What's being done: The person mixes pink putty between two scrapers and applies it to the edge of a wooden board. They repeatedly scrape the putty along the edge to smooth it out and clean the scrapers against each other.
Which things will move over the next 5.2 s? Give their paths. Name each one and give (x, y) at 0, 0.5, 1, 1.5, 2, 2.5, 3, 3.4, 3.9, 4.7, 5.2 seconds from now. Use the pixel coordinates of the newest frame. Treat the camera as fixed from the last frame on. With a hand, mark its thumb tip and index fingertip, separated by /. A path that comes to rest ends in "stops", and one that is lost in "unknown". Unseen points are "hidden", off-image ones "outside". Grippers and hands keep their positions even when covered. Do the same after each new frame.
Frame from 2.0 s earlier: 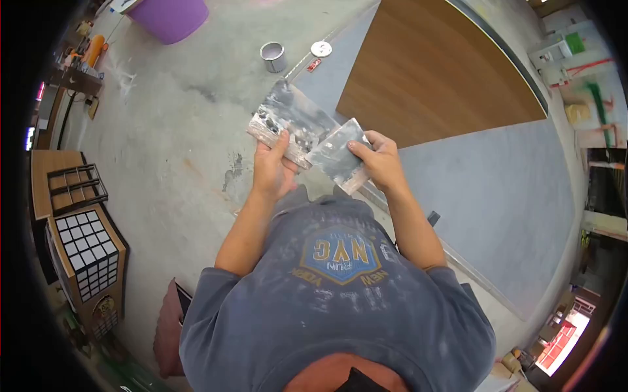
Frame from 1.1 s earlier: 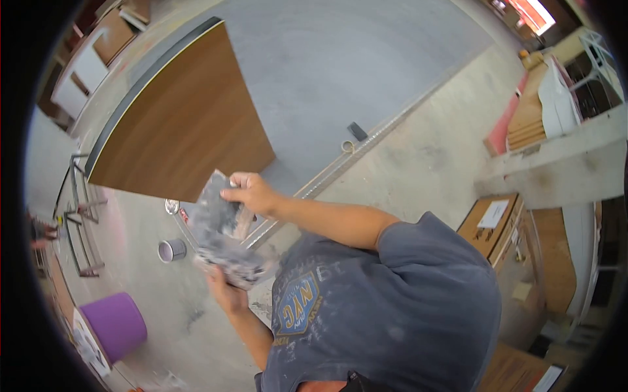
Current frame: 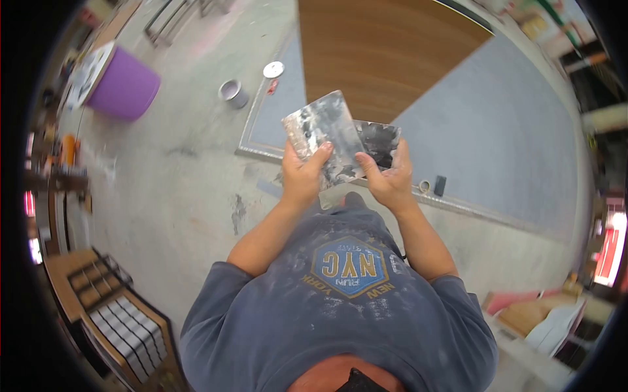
large putty-stained metal scraper: (324, 135) (298, 149) (275, 162) (288, 180) (281, 201) (241, 255) (235, 275) (215, 299) (234, 251) (233, 278) (233, 292)
small dark metal scraper: (378, 145) (335, 140) (292, 147) (311, 137) (331, 208) (277, 243) (243, 249) (254, 230) (274, 230) (276, 283) (229, 260)
left hand: (326, 144)/(316, 129) (306, 155)/(295, 146) (263, 167)/(273, 149) (294, 182)/(279, 181) (285, 215)/(271, 209) (240, 266)/(240, 247) (240, 283)/(227, 277) (224, 301)/(210, 303) (250, 260)/(240, 249) (234, 271)/(246, 254) (237, 295)/(225, 291)
right hand: (363, 154)/(377, 136) (329, 153)/(329, 132) (298, 151)/(286, 137) (316, 155)/(305, 146) (336, 201)/(308, 194) (286, 262)/(255, 228) (252, 258)/(244, 246) (255, 230)/(244, 219) (266, 224)/(259, 220) (263, 277)/(255, 276) (235, 262)/(225, 251)

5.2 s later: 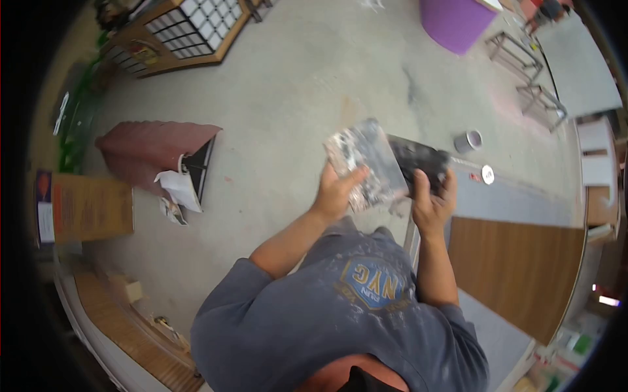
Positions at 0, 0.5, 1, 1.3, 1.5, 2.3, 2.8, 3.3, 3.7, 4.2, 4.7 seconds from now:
large putty-stained metal scraper: (366, 163) (321, 135) (323, 165) (310, 143) (313, 133) (362, 108) (379, 49) (385, 41) (399, 43) (369, 35) (350, 50)
small dark metal scraper: (420, 165) (380, 196) (366, 158) (356, 152) (361, 152) (408, 82) (418, 31) (418, 37) (428, 41) (424, 46) (408, 49)
left hand: (364, 169)/(362, 148) (318, 143)/(316, 126) (314, 160)/(321, 152) (306, 147)/(304, 129) (313, 139)/(308, 124) (355, 78)/(377, 90) (379, 33)/(388, 41) (404, 29)/(403, 33) (411, 29)/(409, 33) (374, 20)/(374, 24) (349, 31)/(348, 41)
right hand: (419, 174)/(433, 162) (384, 191)/(388, 179) (380, 155)/(384, 142) (369, 170)/(358, 150) (376, 168)/(367, 158) (418, 79)/(414, 77) (424, 29)/(426, 31) (424, 35)/(426, 38) (432, 41)/(433, 40) (431, 44)/(433, 45) (416, 46)/(422, 43)

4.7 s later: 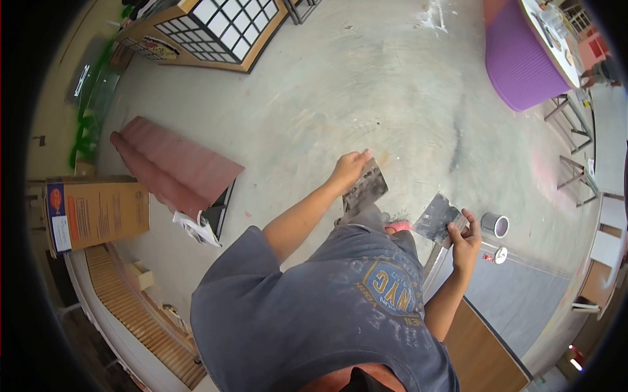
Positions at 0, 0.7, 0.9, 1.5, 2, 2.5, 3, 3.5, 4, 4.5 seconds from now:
large putty-stained metal scraper: (365, 188) (371, 187) (411, 185) (463, 218) (481, 216) (473, 190) (459, 165) (445, 161) (451, 174) (462, 216)
small dark metal scraper: (440, 220) (454, 222) (475, 231) (490, 286) (461, 279) (452, 255) (448, 247) (448, 233) (450, 230) (458, 256)
left hand: (371, 155)/(369, 164) (366, 177)/(372, 181) (395, 175)/(400, 175) (454, 211)/(457, 211) (474, 208)/(477, 214) (467, 186)/(470, 188) (451, 164)/(456, 161) (435, 165)/(442, 157) (442, 174)/(447, 168) (456, 212)/(466, 211)
right hand: (451, 225)/(464, 211) (466, 222)/(469, 215) (472, 233)/(471, 228) (484, 295)/(478, 289) (460, 291)/(451, 288) (451, 255)/(448, 260) (449, 250)/(446, 252) (449, 238)/(446, 238) (450, 235)/(449, 235) (451, 261)/(459, 260)

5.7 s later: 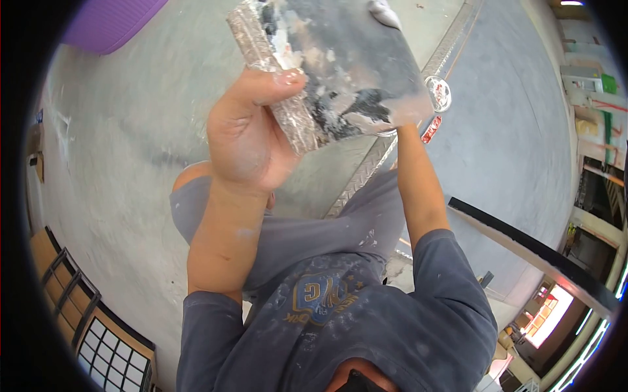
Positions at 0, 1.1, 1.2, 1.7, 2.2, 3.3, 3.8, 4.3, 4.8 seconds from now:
large putty-stained metal scraper: (334, 69) (430, 100) (433, 98) (428, 89) (436, 120) (418, 108) (417, 144) (418, 146) (399, 123)
small dark metal scraper: hidden (464, 119) (468, 120) (442, 161) (440, 165) (417, 199) (413, 200) (418, 205) (418, 205)
left hand: (264, 77)/(314, 37) (421, 115)/(429, 87) (423, 116)/(432, 86) (418, 103)/(424, 86) (415, 131)/(419, 118) (405, 138)/(405, 127) (402, 162)/(399, 157) (408, 153)/(402, 147) (397, 114)/(386, 116)
right hand: (386, 104)/(385, 108) (464, 147)/(474, 135) (468, 147)/(478, 136) (459, 175)/(465, 157) (462, 180)/(471, 157) (430, 184)/(428, 170) (424, 181)/(423, 170) (430, 187)/(427, 175) (430, 190)/(430, 176)

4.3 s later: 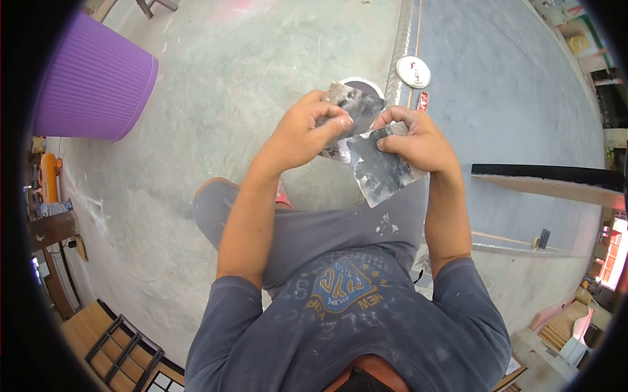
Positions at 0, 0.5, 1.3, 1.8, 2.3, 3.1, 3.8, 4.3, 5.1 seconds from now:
large putty-stained metal scraper: (353, 111) (326, 100) (226, 52) (286, 77) (299, 80) (311, 72) (321, 98) (316, 98) (300, 107)
small dark metal scraper: (383, 164) (381, 163) (401, 122) (356, 73) (359, 71) (375, 116) (400, 96) (375, 94) (442, 126)
left hand: (343, 120)/(342, 118) (318, 94)/(315, 100) (220, 68)/(198, 58) (282, 90)/(280, 59) (298, 106)/(297, 65) (314, 97)/(326, 84) (320, 107)/(320, 84) (319, 112)/(316, 88) (286, 116)/(286, 97)
right hand: (384, 143)/(380, 133) (385, 144)/(381, 133) (413, 125)/(420, 108) (361, 95)/(359, 71) (374, 94)/(354, 80) (387, 118)/(393, 99) (404, 109)/(423, 88) (364, 119)/(376, 88) (447, 128)/(448, 119)

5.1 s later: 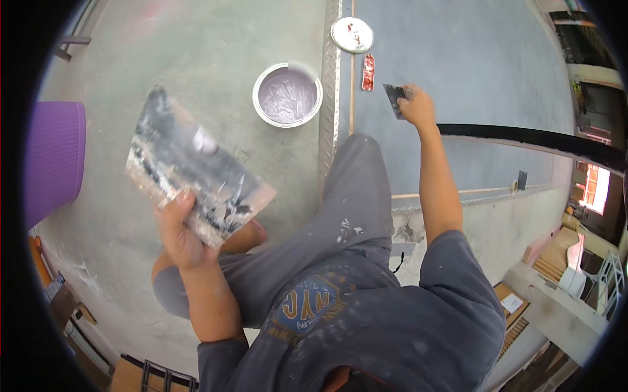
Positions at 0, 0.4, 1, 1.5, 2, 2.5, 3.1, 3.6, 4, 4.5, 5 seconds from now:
large putty-stained metal scraper: (196, 169) (189, 176) (193, 193) (212, 159) (289, 164) (229, 169) (329, 173) (460, 125) (430, 103) (444, 109) (432, 88)
small dark metal scraper: (396, 99) (381, 93) (373, 85) (385, 84) (366, 116) (368, 196) (437, 199) (471, 154) (458, 125) (465, 127) (447, 157)
left hand: (181, 197)/(179, 158) (172, 194)/(175, 167) (174, 206)/(174, 186) (198, 185)/(193, 156) (280, 189)/(286, 137) (229, 195)/(227, 154) (326, 195)/(340, 157) (450, 132)/(458, 120) (430, 114)/(438, 112) (436, 112)/(447, 110) (423, 90)/(432, 85)
right hand: (403, 101)/(402, 90) (386, 90)/(383, 85) (383, 87)/(377, 86) (393, 86)/(389, 80) (391, 142)/(379, 136) (382, 193)/(378, 158) (441, 206)/(451, 174) (465, 176)/(470, 160) (459, 151)/(459, 136) (458, 148)/(463, 132) (450, 160)/(461, 152)

